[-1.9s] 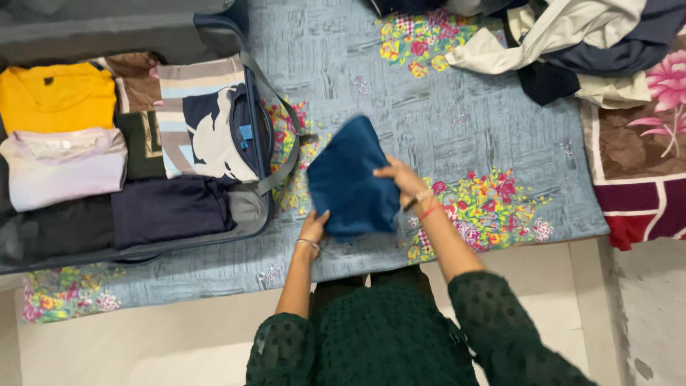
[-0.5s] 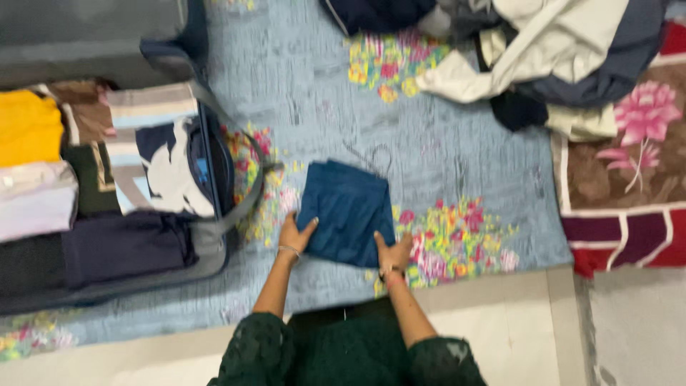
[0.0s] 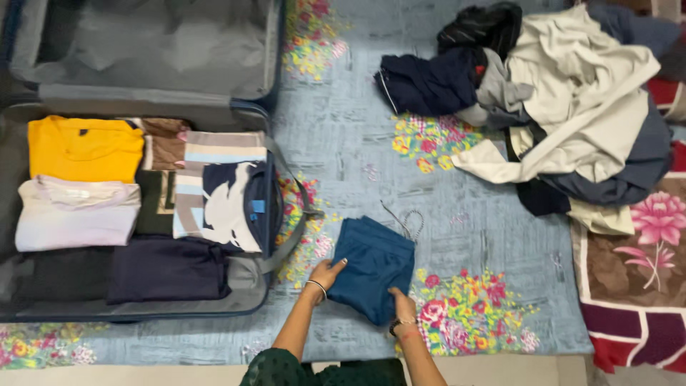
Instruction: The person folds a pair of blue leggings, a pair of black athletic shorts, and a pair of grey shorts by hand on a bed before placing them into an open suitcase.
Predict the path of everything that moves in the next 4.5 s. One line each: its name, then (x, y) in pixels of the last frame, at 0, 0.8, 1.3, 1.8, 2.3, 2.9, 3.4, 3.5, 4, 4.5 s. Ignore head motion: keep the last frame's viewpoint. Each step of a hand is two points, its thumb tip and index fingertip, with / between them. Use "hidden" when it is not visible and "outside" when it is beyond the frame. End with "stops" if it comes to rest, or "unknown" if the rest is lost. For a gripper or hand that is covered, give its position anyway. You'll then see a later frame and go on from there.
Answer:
folded teal-blue leggings: (371, 268) (252, 290) (283, 264) (348, 281) (303, 247) stops
grey suitcase divider flap: (155, 45) (155, 45) (155, 45) (155, 45) (155, 45) (182, 71) (155, 64) (136, 65) (134, 160) (126, 150)
left hand: (345, 260)/(333, 263) (215, 278)/(233, 257) (256, 253)/(266, 231) (300, 277)/(312, 251) (210, 170)/(215, 157) (105, 75)/(78, 54) (65, 68)/(73, 72) (39, 88)/(50, 90) (21, 240)/(29, 233) (131, 253)/(134, 236)
right hand: (388, 285)/(387, 290) (296, 302)/(307, 285) (312, 286)/(328, 270) (351, 323)/(380, 321) (259, 181)/(274, 162) (234, 59)/(251, 35) (221, 79)/(223, 75) (205, 91)/(203, 77) (205, 237)/(190, 203) (204, 272)/(201, 250)

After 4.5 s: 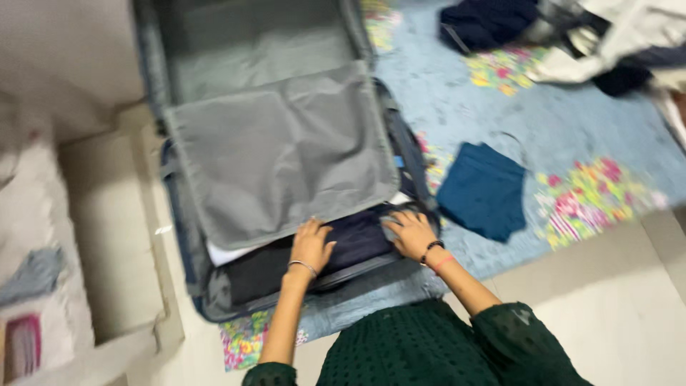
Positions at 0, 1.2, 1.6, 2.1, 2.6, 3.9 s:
folded teal-blue leggings: (483, 191) (489, 204) (492, 209) (479, 220) (365, 184) (225, 94)
left hand: (333, 243)/(329, 228) (446, 215)/(430, 196) (460, 214)/(437, 212) (462, 211)/(437, 202) (336, 190)/(322, 169) (206, 121)/(185, 92)
right hand: (398, 241)/(386, 224) (497, 229)/(531, 235) (497, 230)/(492, 232) (497, 236)/(492, 234) (397, 192)/(393, 176) (254, 106)/(253, 85)

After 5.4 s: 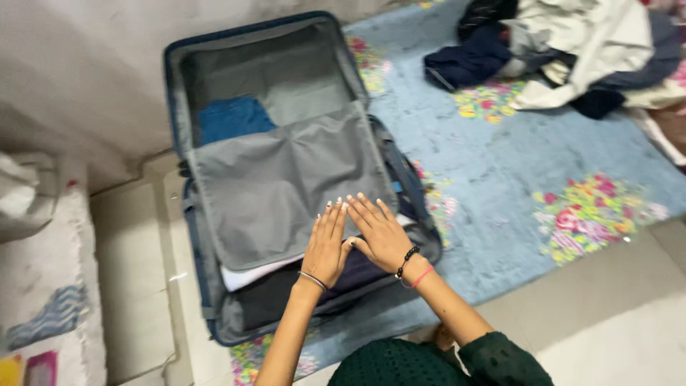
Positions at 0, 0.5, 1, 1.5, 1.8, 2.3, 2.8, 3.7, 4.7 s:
navy pants with white piping: (467, 62) (467, 62) (467, 62) (467, 62) (467, 62) (467, 62) (467, 62) (575, 109) (524, 172)
left hand: (351, 238)/(342, 204) (507, 272)/(504, 236) (564, 226)/(559, 193) (575, 173)/(560, 147) (596, 149)/(578, 128) (564, 115)/(546, 98) (473, 106)/(458, 95) (539, 101)/(533, 108) (449, 266)/(429, 290)
right hand: (350, 240)/(348, 205) (507, 272)/(510, 237) (566, 225)/(567, 194) (577, 173)/(570, 145) (600, 149)/(589, 124) (566, 114)/(552, 94) (470, 95)/(464, 92) (561, 101)/(554, 85) (594, 116)/(594, 102)

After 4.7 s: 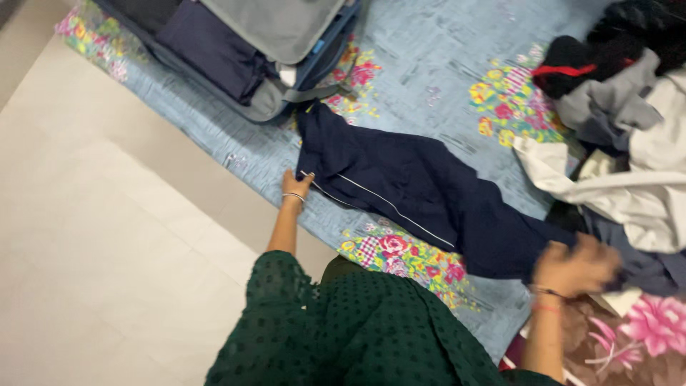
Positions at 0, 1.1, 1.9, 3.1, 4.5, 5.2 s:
navy pants with white piping: (434, 193) (433, 175) (432, 197) (523, 230) (543, 275) (539, 270)
left hand: (316, 170)/(286, 163) (317, 173)/(305, 158) (443, 211)/(443, 193) (622, 293)/(615, 289) (656, 379)/(672, 364) (649, 368)/(669, 361)
right hand: (557, 245)/(580, 239) (368, 164)/(367, 157) (490, 249)/(503, 229) (596, 300)/(613, 301) outside outside

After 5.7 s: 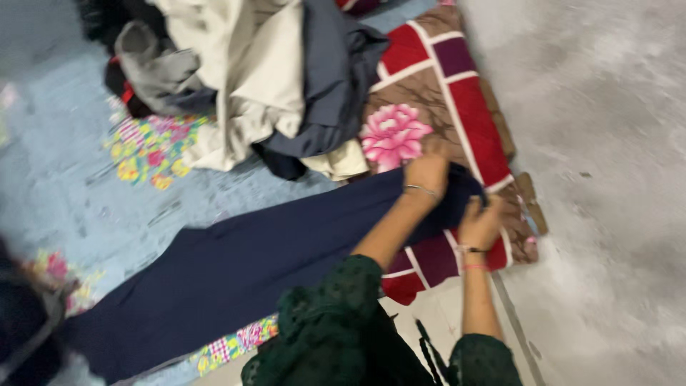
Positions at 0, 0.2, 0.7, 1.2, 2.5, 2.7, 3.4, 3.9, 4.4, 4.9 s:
navy pants with white piping: (263, 263) (277, 253) (273, 258) (280, 253) (237, 255) (236, 254) (249, 255) (248, 263) (271, 260) (280, 261)
left hand: (440, 165)/(445, 147) (450, 196)/(447, 163) (216, 306)/(200, 294) (157, 357)/(146, 366) (80, 325)/(77, 316) (85, 336)/(81, 327) (152, 359)/(159, 361) (130, 378)/(124, 382) (139, 382)/outside (222, 349)/(214, 331)
right hand: (474, 197)/(487, 199) (480, 189)/(502, 179) (365, 261)/(360, 239) (244, 329)/(235, 313) (199, 228)/(193, 219) (194, 217)/(196, 212) (210, 349)/(199, 336) (245, 318)/(242, 311) (254, 328)/(253, 322) (300, 324)/(288, 308)

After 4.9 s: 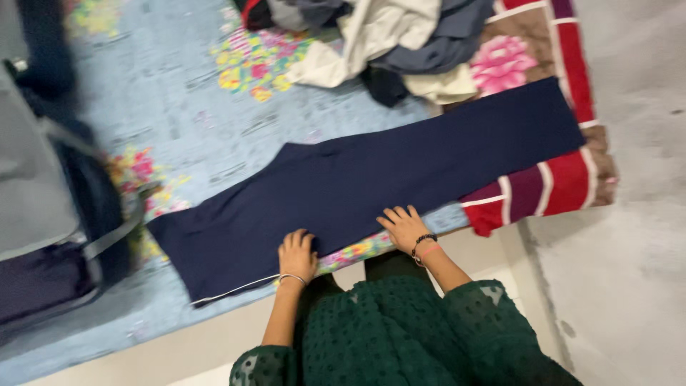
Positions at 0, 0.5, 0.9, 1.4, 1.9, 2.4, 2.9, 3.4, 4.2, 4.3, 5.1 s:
navy pants with white piping: (364, 184) (364, 184) (364, 184) (367, 179) (354, 180) (352, 176) (352, 182) (365, 177) (316, 195) (314, 197) (298, 208)
left hand: (312, 251)/(307, 231) (431, 219)/(427, 192) (471, 178)/(461, 162) (488, 146)/(475, 129) (480, 96)/(479, 86) (483, 88)/(481, 82) (477, 99)/(474, 85) (491, 132)/(475, 114) (305, 201)/(305, 192) (290, 204)/(283, 206) (198, 256)/(198, 251)
right hand: (391, 233)/(379, 218) (508, 158)/(518, 136) (567, 91)/(578, 65) (562, 66)/(567, 56) (570, 58)/(574, 52) (564, 58)/(573, 46) (565, 65)/(572, 63) (571, 95)/(564, 83) (355, 236)/(344, 217) (358, 236)/(350, 219) (366, 231)/(364, 216)

